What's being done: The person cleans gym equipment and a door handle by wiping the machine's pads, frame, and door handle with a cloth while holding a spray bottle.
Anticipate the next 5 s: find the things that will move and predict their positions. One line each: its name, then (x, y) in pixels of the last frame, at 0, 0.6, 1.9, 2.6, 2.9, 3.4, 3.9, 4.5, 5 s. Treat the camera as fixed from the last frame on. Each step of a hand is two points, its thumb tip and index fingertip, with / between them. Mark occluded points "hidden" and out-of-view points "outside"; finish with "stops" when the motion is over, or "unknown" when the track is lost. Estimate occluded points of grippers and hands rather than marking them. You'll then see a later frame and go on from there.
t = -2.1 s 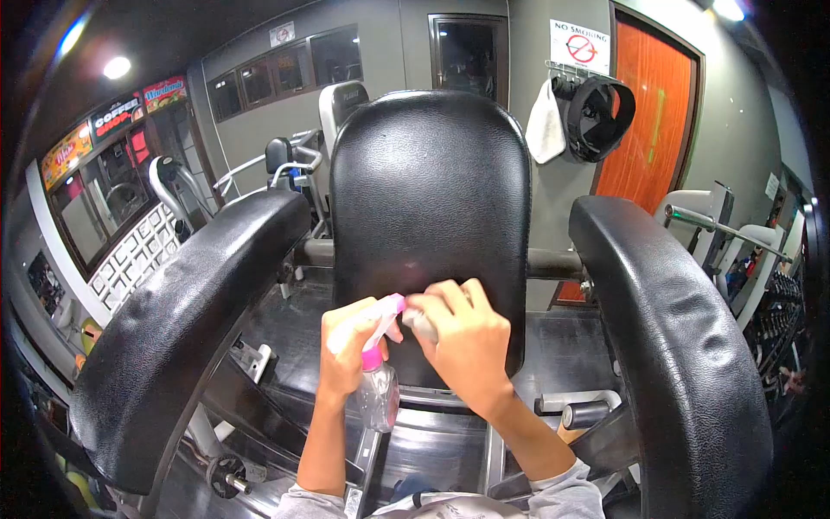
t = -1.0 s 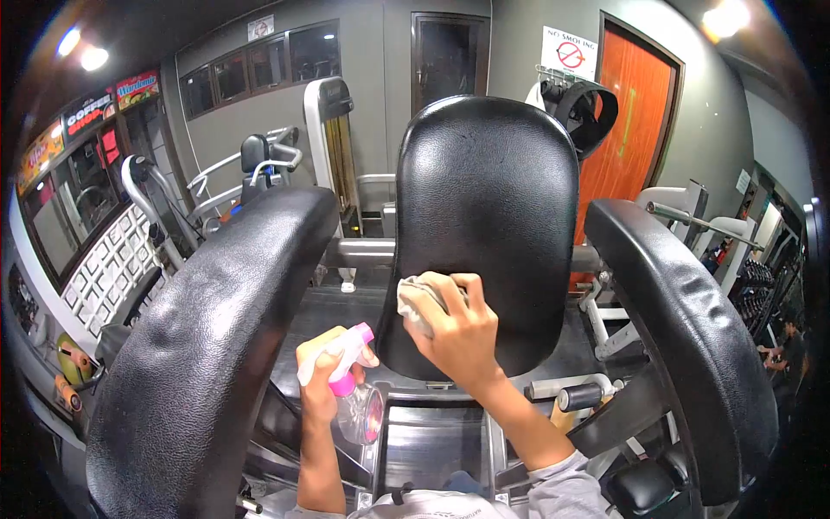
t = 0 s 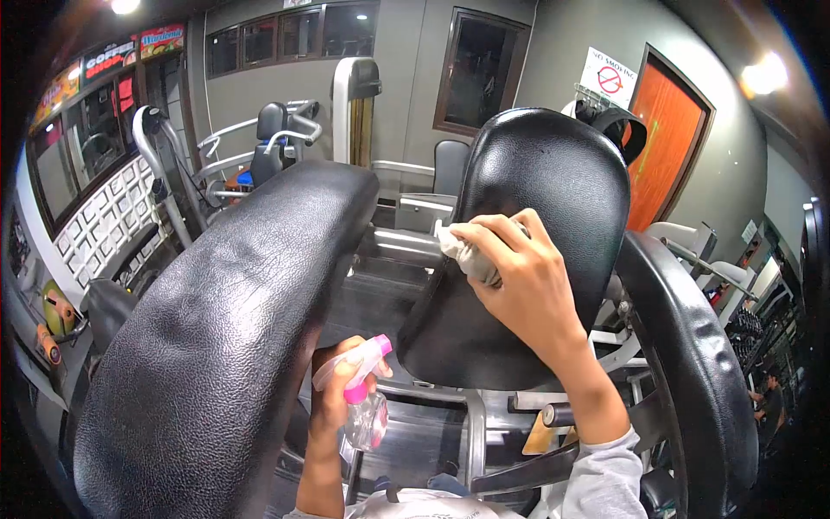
clear spray bottle with pink nozzle: (361, 400) (352, 404) (358, 413) (375, 418) (388, 420) (414, 420) (473, 389) (473, 392) (517, 395)
gray cleaning cloth: (467, 253) (463, 289) (421, 346) (512, 322) (465, 361) (502, 352) (549, 328) (566, 336) (591, 327)
left hand: (351, 354)/(382, 357) (346, 358)/(372, 371) (350, 373)/(378, 380) (367, 373)/(391, 384) (382, 374)/(405, 386) (411, 375)/(429, 386) (473, 343)/(481, 356) (477, 359)/(477, 359) (526, 366)/(518, 368)
right hand: (480, 269)/(465, 234) (430, 263)/(433, 241) (432, 354)/(422, 343) (515, 337)/(519, 312) (476, 370)/(470, 354) (501, 368)/(504, 347) (543, 349)/(563, 320) (558, 360)/(580, 331) (592, 318)/(608, 302)

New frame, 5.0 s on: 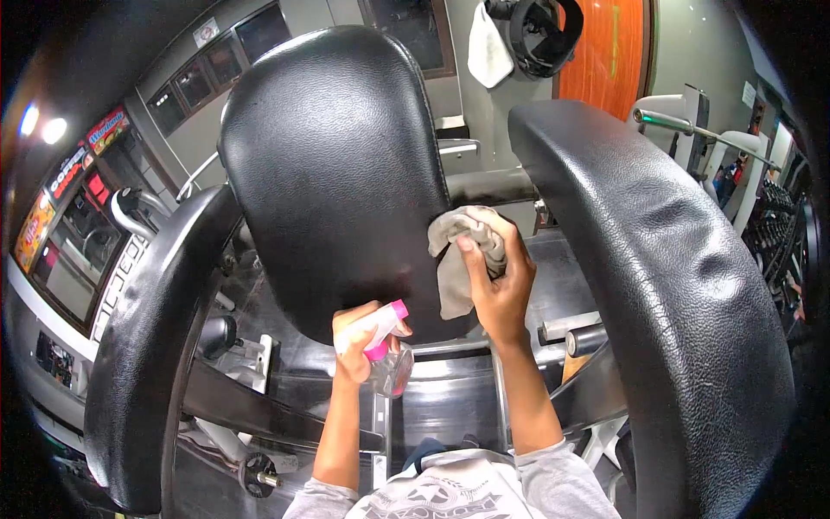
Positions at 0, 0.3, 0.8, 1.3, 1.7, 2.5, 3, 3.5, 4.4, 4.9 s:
clear spray bottle with pink nozzle: (383, 354) (386, 353) (385, 354) (384, 357) (385, 373) (334, 409) (297, 418) (277, 422) (269, 424) (267, 432)
gray cleaning cloth: (462, 253) (492, 294) (488, 283) (491, 299) (460, 339) (461, 312) (415, 318) (372, 325) (312, 346) (282, 296)
left hand: (366, 323)/(397, 321) (371, 325)/(401, 325) (375, 328)/(402, 332) (377, 328)/(405, 331) (384, 343)/(405, 345) (307, 378)/(342, 376) (270, 390)/(309, 387) (253, 392)/(291, 393) (249, 393)/(284, 397) (250, 403)/(287, 407)
right hand: (463, 240)/(479, 212) (488, 277)/(493, 263) (482, 264)/(485, 248) (483, 284)/(495, 268) (457, 347)/(459, 334) (452, 321)/(456, 305) (414, 330)/(412, 311) (376, 337)/(367, 322) (320, 353)/(304, 343) (283, 302)/(285, 296)

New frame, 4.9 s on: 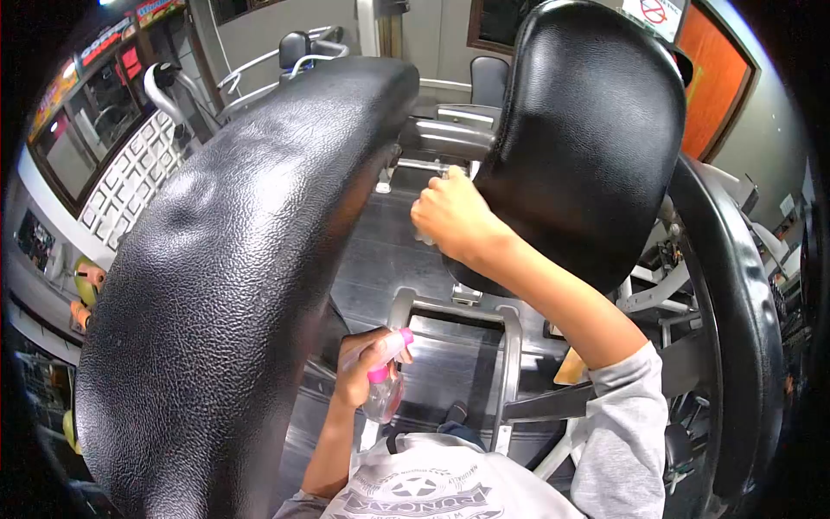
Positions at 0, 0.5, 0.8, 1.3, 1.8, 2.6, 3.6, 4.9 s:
clear spray bottle with pink nozzle: (381, 379) (373, 393) (380, 383) (382, 388) (407, 390) (447, 379) (460, 357) (634, 268)
gray cleaning cloth: (431, 214) (440, 260) (431, 285) (417, 325) (484, 318) (539, 321) (598, 307) (664, 265)
left hand: (375, 339)/(405, 347) (370, 358)/(397, 365) (376, 346)/(403, 356) (369, 353)/(400, 360) (397, 355)/(421, 361) (450, 341)/(465, 348) (466, 316)/(476, 333) (671, 219)/(651, 234)
right hand: (432, 221)/(432, 215) (428, 252)/(425, 233) (423, 236)/(430, 232) (415, 318)/(409, 312) (500, 311)/(489, 300) (570, 309)/(562, 296) (589, 300)/(614, 297) (660, 273)/(682, 255)

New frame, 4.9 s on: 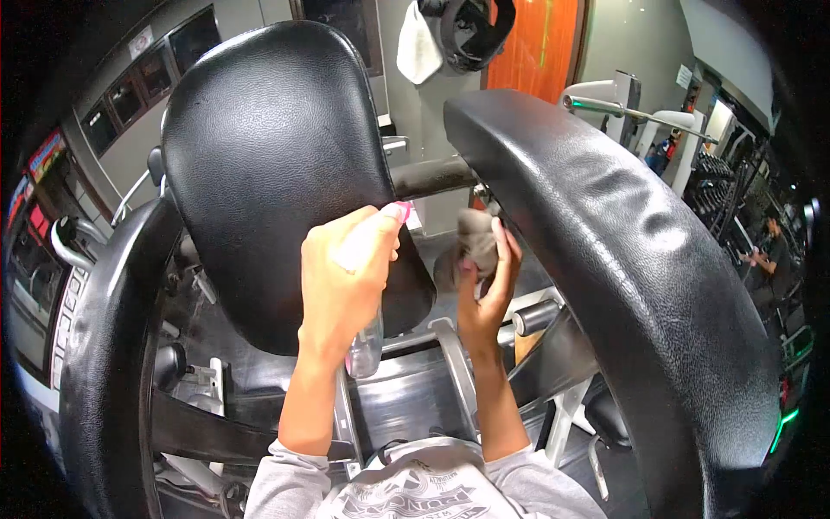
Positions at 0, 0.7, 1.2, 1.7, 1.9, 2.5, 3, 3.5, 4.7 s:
clear spray bottle with pink nozzle: (370, 296) (342, 300) (341, 304) (341, 304) (340, 305) (368, 272) (353, 248) (297, 232) (289, 231)
gray cleaning cloth: (472, 247) (423, 169) (455, 225) (429, 232) (444, 228) (485, 275) (476, 270) (441, 131) (435, 129)
left hand: (393, 209)/(396, 236) (352, 224)/(374, 257) (362, 233)/(377, 261) (360, 232)/(376, 258) (356, 231)/(378, 259) (391, 167)/(406, 206) (374, 133)/(394, 181) (312, 143)/(345, 183) (298, 158)/(335, 194)
right hand: (470, 258)/(496, 220) (439, 178)/(436, 146) (464, 227)/(468, 216) (440, 214)/(425, 210) (452, 215)/(442, 211) (503, 264)/(493, 248) (477, 302)/(494, 233) (455, 131)/(451, 120) (441, 133)/(436, 121)

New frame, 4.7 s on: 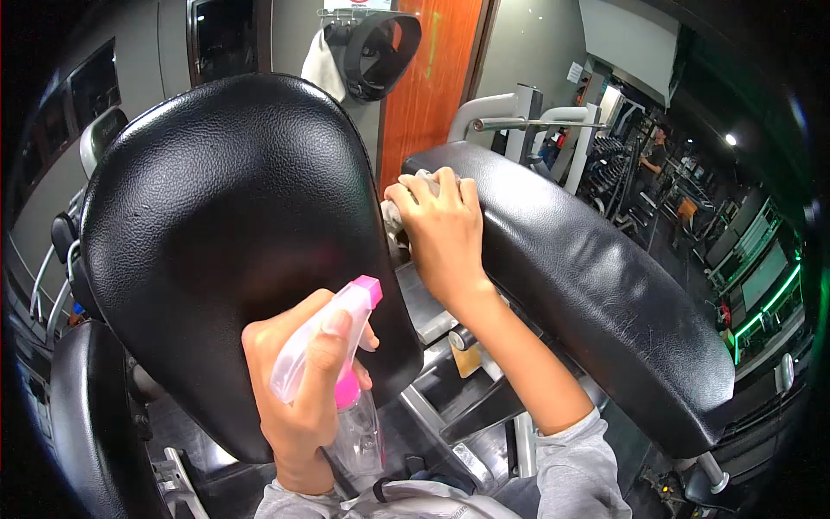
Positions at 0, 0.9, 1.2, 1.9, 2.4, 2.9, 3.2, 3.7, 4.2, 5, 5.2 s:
clear spray bottle with pink nozzle: (348, 392) (418, 396) (399, 401) (406, 415) (434, 393) (426, 399) (432, 399) (437, 405) (478, 475) outside outside
gray cleaning cloth: (405, 205) (437, 240) (534, 330) (586, 365) (571, 343) (532, 321) (594, 372) (598, 376) (573, 349) (626, 398) (675, 461)
left hand: (337, 309)/(366, 328) (430, 343)/(436, 344) (400, 341)/(420, 355) (409, 337)/(433, 358) (450, 320)/(472, 337) (426, 339)/(448, 351) (440, 344)/(456, 355) (444, 334)/(464, 355) (500, 433)/(502, 416) (555, 497)/(546, 470) (571, 510)/(560, 484)
right hand: (411, 209)/(406, 196) (449, 254)/(445, 242) (545, 355)/(535, 327) (599, 388)/(580, 367) (566, 368)/(557, 341) (540, 347)/(537, 329) (596, 392)/(592, 368) (599, 399)/(596, 379) (573, 369)/(576, 358) (627, 410)/(631, 396) (667, 475)/(678, 463)

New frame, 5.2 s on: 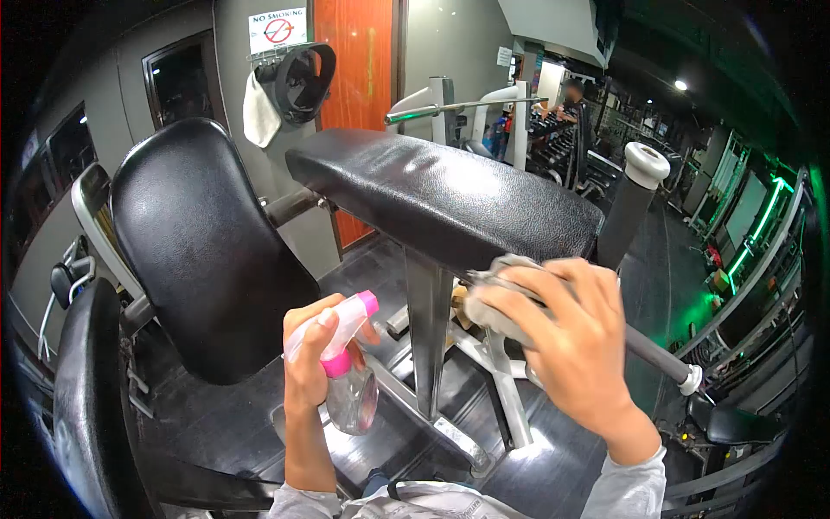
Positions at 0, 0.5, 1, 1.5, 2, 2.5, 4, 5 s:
clear spray bottle with pink nozzle: (342, 370) (378, 418) (374, 428) (312, 327) (309, 274) (291, 279) (325, 343) (403, 391)
gray cleaning cloth: (502, 296) (448, 268) (491, 353) (395, 323) (381, 300) (356, 240) (453, 310) (527, 362)
left hand: (328, 311)/(368, 327) (361, 359)/(397, 363) (350, 372)/(381, 375) (299, 262)/(321, 282) (306, 222)/(325, 244) (293, 258)/(311, 276) (314, 305)/(345, 326) (399, 349)/(425, 364)
right hand: (509, 321)/(503, 296) (458, 283)/(454, 272) (515, 370)/(491, 358) (399, 311)/(404, 292) (390, 284)/(389, 277) (360, 224)/(346, 224) (473, 289)/(440, 272) (545, 349)/(517, 321)

